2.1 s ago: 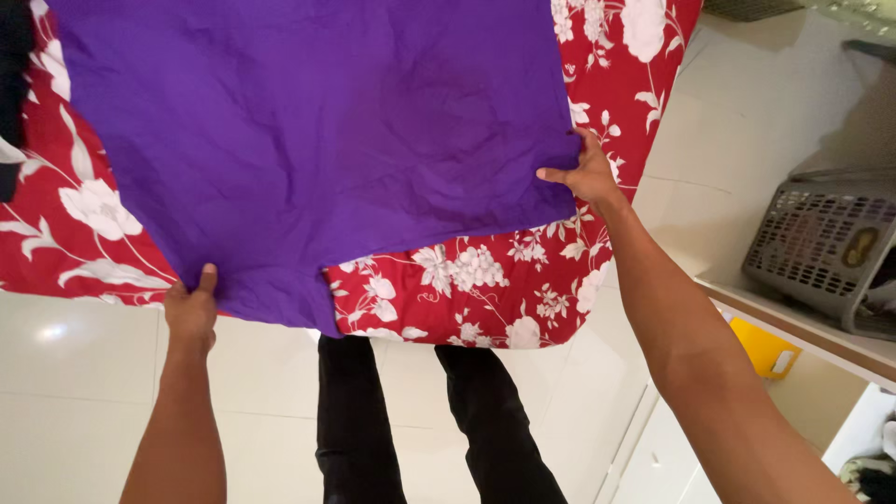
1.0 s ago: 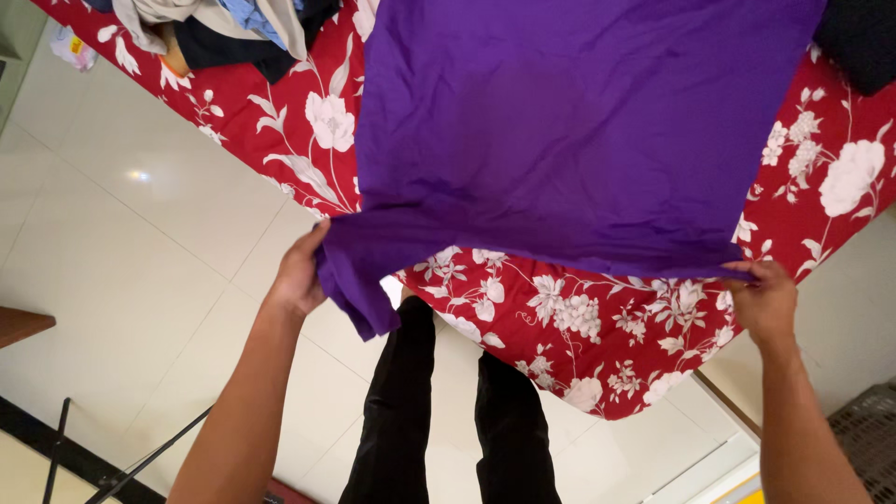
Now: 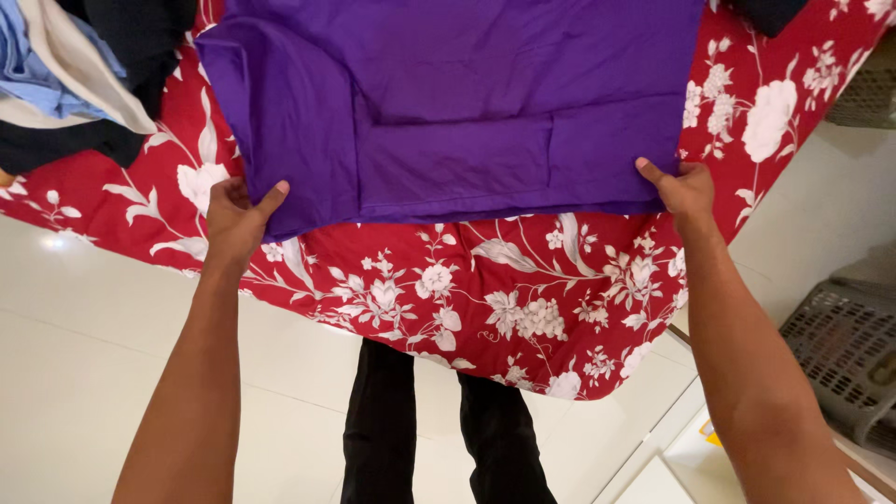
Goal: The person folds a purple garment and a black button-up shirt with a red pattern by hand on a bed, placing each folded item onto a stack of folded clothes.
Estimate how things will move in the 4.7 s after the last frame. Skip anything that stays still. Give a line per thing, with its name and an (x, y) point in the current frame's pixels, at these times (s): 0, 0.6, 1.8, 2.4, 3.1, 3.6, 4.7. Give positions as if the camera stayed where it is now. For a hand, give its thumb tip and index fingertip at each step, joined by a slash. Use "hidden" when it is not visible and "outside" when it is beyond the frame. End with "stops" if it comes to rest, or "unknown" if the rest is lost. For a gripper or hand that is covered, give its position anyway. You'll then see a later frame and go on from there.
purple long-sleeved shirt: (462, 105) (458, 134) (453, 201) (477, 201) (459, 194) (444, 197) (448, 194)
left hand: (283, 180)/(242, 175) (276, 201)/(265, 208) (256, 277)/(237, 284) (268, 261)/(243, 259) (465, 385)/(468, 377) (347, 287)/(374, 258) (277, 249)/(290, 235)
right hand: (643, 162)/(680, 166) (649, 235)/(651, 228) (291, 319)/(279, 285) (311, 283)/(343, 265) (468, 356)/(484, 318) (403, 370)/(391, 323) (569, 283)/(569, 259)

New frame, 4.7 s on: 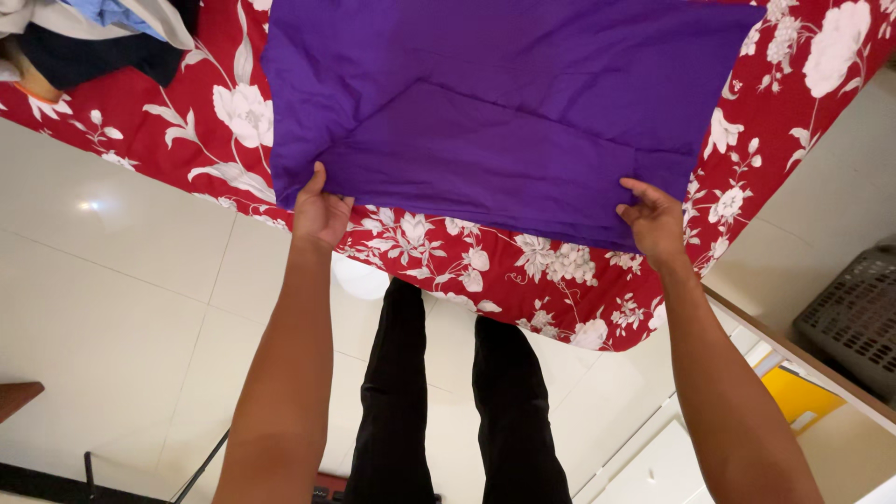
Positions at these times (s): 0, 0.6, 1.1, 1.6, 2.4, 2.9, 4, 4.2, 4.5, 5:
purple long-sleeved shirt: (490, 112) (503, 106) (508, 84) (490, 78) (489, 60) (481, 141) (474, 145) (455, 149) (449, 168) (451, 162)
left hand: (317, 163)/(329, 150) (356, 182)/(363, 198) (281, 8)/outside unknown
right hand: (619, 205)/(621, 179) (646, 223)/(666, 226) (730, 111)/(752, 82) outside outside (670, 198)/(672, 176) (535, 155)/(566, 118) (475, 100)/(484, 61) (330, 42)/(292, 16) (400, 384)/(393, 367)

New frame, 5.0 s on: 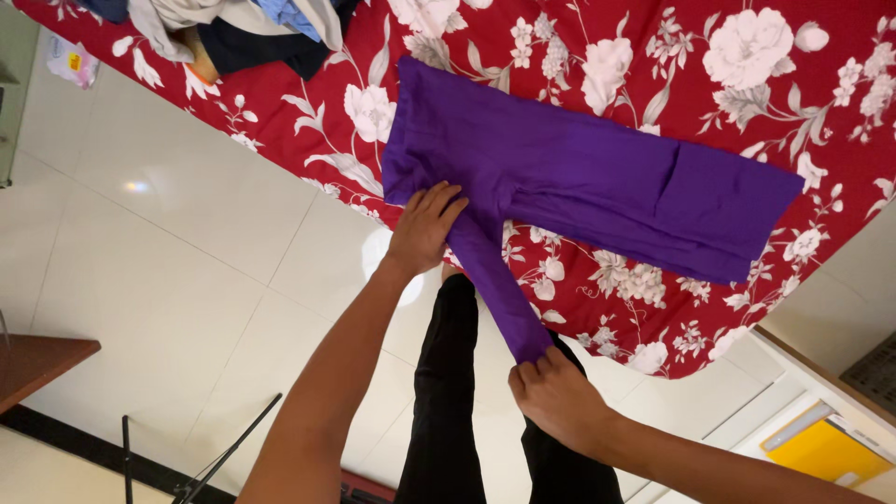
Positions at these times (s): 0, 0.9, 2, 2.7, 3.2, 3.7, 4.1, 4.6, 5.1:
purple long-sleeved shirt: (574, 175) (581, 164) (562, 176) (590, 162) (577, 168) (558, 168) (556, 168) (549, 170) (521, 158)
left hand: (451, 245)/(463, 199) (486, 130)/(484, 106) (564, 209)/(562, 140) (550, 128)/(509, 83) (781, 217)/(772, 201) (714, 193)/(705, 190) (710, 202)/(707, 191) (732, 228)/(709, 192) (618, 176)/(616, 178)
right hand: (535, 390)/(525, 372) (704, 211)/(733, 196) (730, 210)/(737, 212) (781, 182)/(817, 149) (796, 231)/(795, 229) (697, 257)/(728, 207) (717, 203)/(742, 165) (723, 218)/(759, 197) (633, 210)/(641, 177)

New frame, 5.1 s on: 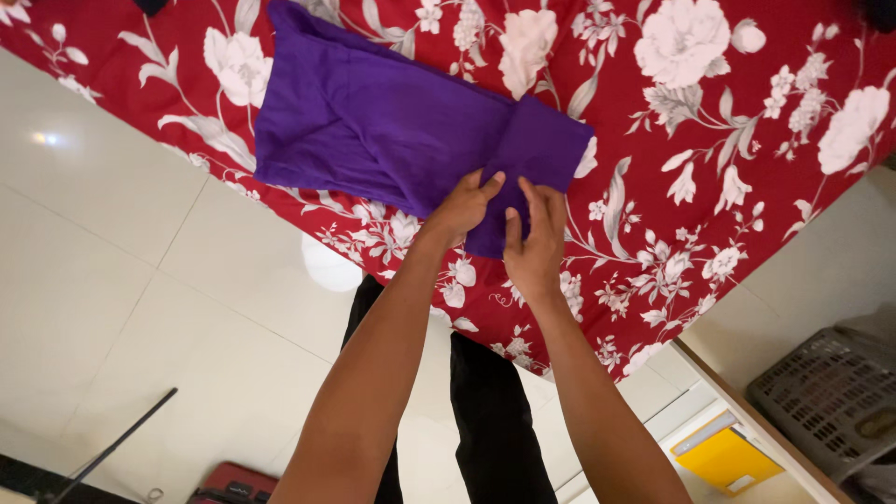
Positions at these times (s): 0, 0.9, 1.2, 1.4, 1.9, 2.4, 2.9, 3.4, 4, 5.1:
purple long-sleeved shirt: (413, 133) (430, 127) (422, 139) (414, 138) (438, 145) (425, 140) (397, 125) (406, 124) (425, 133) (390, 98)
left hand: (502, 172)/(505, 173) (609, 235)/(556, 200) (594, 240)/(570, 221) (598, 234)/(581, 221) (609, 259)/(599, 206) (544, 203)/(543, 179) (525, 178)/(526, 134) (561, 156)/(563, 99) (526, 177)/(506, 163) (449, 153)/(432, 119)
right hand: (505, 212)/(517, 177) (670, 179)/(686, 156) (631, 164)/(632, 146) (639, 163)/(641, 158) (616, 207)/(632, 198) (549, 205)/(578, 168) (498, 184)/(531, 142) (531, 204)/(554, 195) (561, 203)/(570, 198) (452, 148)/(455, 104)

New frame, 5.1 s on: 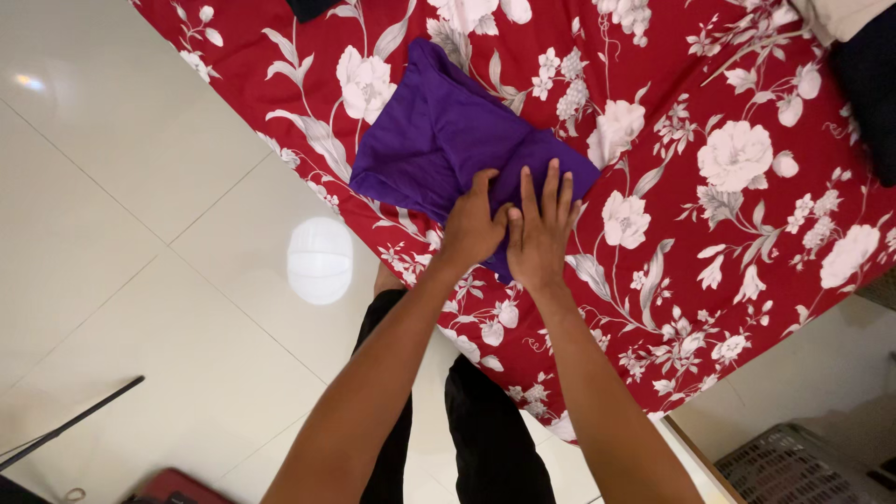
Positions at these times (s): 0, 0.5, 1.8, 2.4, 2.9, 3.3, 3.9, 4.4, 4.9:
purple long-sleeved shirt: (469, 151) (461, 158) (450, 135) (433, 120) (427, 138) (649, 115) (611, 200) (613, 196) (573, 206)
left hand: (509, 210)/(498, 178) (494, 228)/(487, 181) (437, 151)/(441, 149) (441, 172)/(408, 118) (408, 179)/(381, 131) (507, 112)/(551, 140) (582, 171)/(566, 156) (582, 167)/(572, 137) (552, 179)/(520, 136)
right hand: (515, 207)/(526, 171) (527, 168)/(547, 134) (473, 183)/(473, 157) (420, 119)/(434, 75) (415, 168)/(446, 158) (600, 215)/(649, 145) (620, 237)/(665, 232) (644, 227)/(678, 221) (598, 235)/(608, 247)

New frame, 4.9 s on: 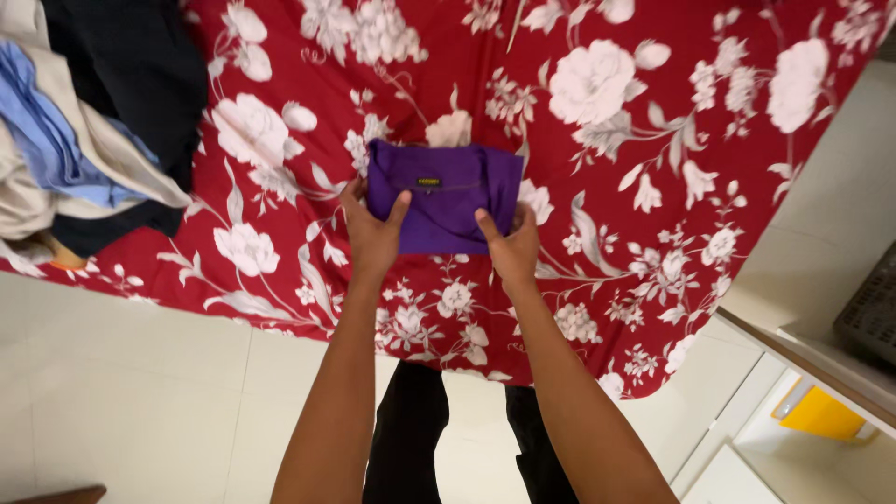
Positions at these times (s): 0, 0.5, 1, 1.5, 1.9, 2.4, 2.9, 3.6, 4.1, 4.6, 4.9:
purple long-sleeved shirt: (442, 199) (474, 155) outside outside outside outside outside outside outside stops
left hand: (402, 197)/(355, 179) (454, 159)/(445, 138) outside outside outside outside outside outside outside (398, 106)/(420, 102) (387, 223)/(422, 193)
right hand: (478, 209)/(510, 202) (560, 172)/(564, 141) outside outside outside outside outside outside outside (711, 127)/(649, 125) (654, 178)/(579, 175)

